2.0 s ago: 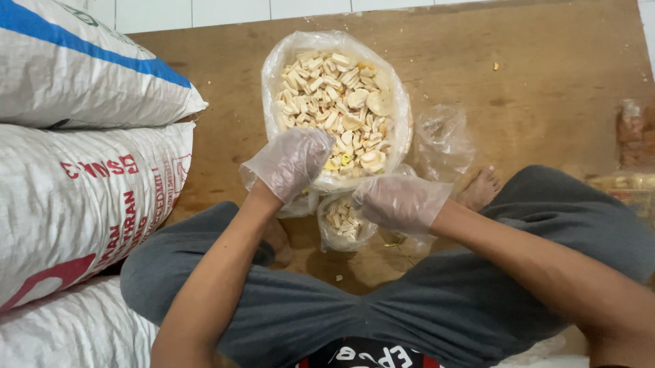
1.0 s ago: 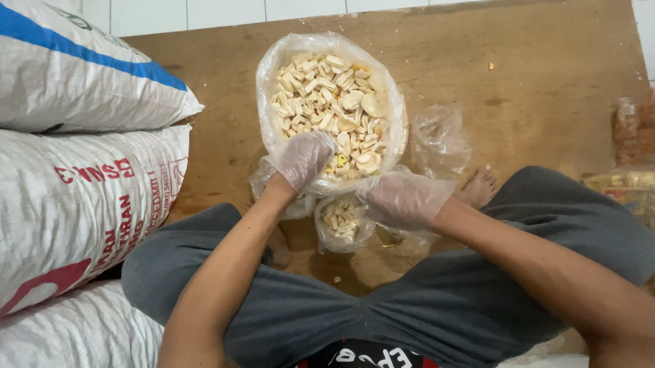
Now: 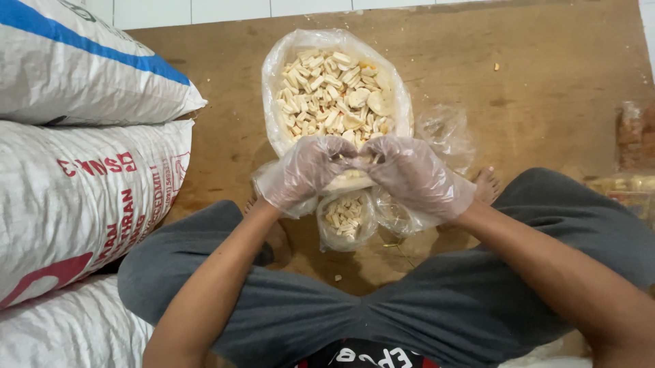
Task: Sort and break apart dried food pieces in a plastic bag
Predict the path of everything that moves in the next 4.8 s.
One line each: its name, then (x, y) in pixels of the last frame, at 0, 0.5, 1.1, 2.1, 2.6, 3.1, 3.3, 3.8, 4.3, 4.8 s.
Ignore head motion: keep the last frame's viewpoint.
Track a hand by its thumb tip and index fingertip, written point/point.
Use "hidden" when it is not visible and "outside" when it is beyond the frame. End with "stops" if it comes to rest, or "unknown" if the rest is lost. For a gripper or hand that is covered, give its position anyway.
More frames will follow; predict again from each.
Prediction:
left hand: (355, 160)/(358, 153) (310, 141)/(310, 139) (309, 140)/(307, 150) (319, 143)/(316, 152) (325, 144)/(326, 153) (350, 136)/(347, 142) (370, 156)/(366, 151) (335, 146)/(331, 141) (325, 141)/(322, 145) (339, 145)/(335, 149)
right hand: (363, 169)/(364, 157) (366, 230)/(375, 221) (365, 218)/(380, 213) (384, 218)/(381, 211) (374, 213)/(374, 203) (373, 172)/(389, 167) (368, 158)/(367, 151) (365, 178)/(361, 174) (370, 214)/(364, 208) (373, 227)/(371, 216)

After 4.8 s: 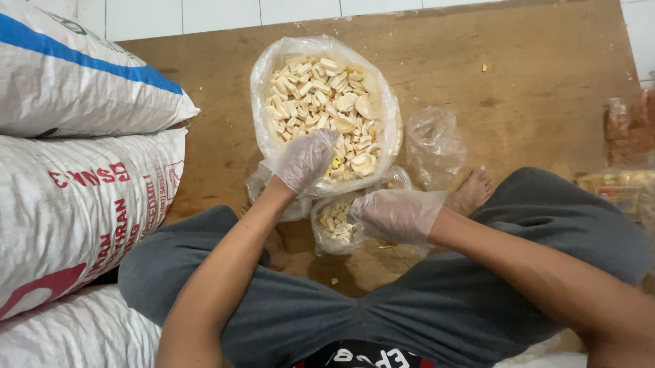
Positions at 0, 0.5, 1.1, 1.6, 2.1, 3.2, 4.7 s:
left hand: (328, 150)/(325, 154) (335, 153)/(334, 151) (355, 170)/(348, 159) (316, 157)/(316, 145) (314, 146)/(311, 151) (352, 156)/(353, 154) (330, 145)/(326, 162)
right hand: (363, 229)/(361, 219) (365, 231)/(365, 225) (357, 165)/(355, 158) (349, 205)/(348, 207) (347, 193)/(345, 190) (366, 160)/(358, 139) (374, 157)/(376, 167)

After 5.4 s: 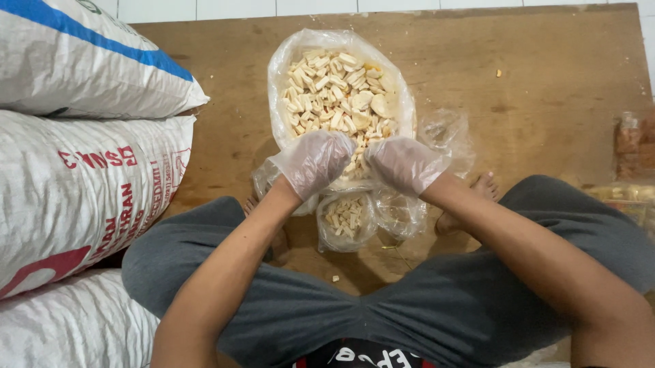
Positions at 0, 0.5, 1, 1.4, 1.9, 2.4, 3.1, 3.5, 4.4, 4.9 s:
large round pale dried slice: (376, 162) (376, 162) (376, 162) (376, 162) (368, 160) (356, 183) (338, 210) stops
left hand: (339, 144)/(335, 156) (340, 144)/(335, 148) (339, 146)/(335, 151) (337, 150)/(334, 157) (339, 151)/(337, 159) (338, 148)/(337, 156) (345, 154)/(343, 157) (353, 160)/(349, 162) (358, 145)/(363, 147) (334, 179)/(327, 171)
right hand: (384, 163)/(391, 161) (362, 182)/(372, 178) (370, 176)/(373, 172) (387, 169)/(397, 161) (377, 157)/(391, 158) (366, 172)/(368, 187) (364, 203)/(372, 196) (379, 192)/(388, 195) (405, 167)/(388, 184) (389, 186)/(402, 190)

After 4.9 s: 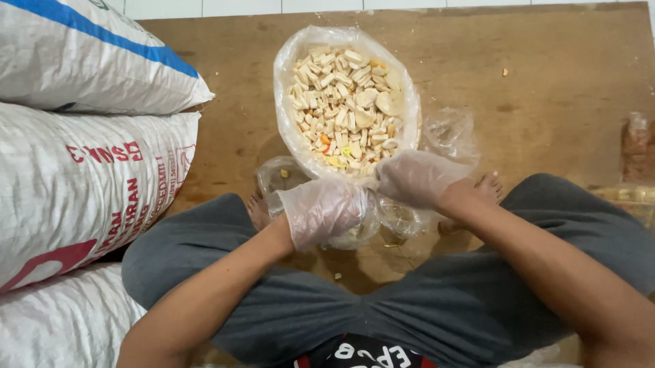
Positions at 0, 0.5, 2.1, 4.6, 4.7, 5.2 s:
left hand: (336, 177)/(329, 169) (325, 165)/(319, 174) (337, 177)/(328, 187) (315, 149)/(310, 147) (332, 160)/(325, 167) (334, 155)/(327, 166)
right hand: (391, 185)/(405, 189) (396, 148)/(399, 139) (382, 158)/(360, 178) (400, 134)/(389, 130) (391, 141)/(385, 134) (373, 145)/(379, 149)

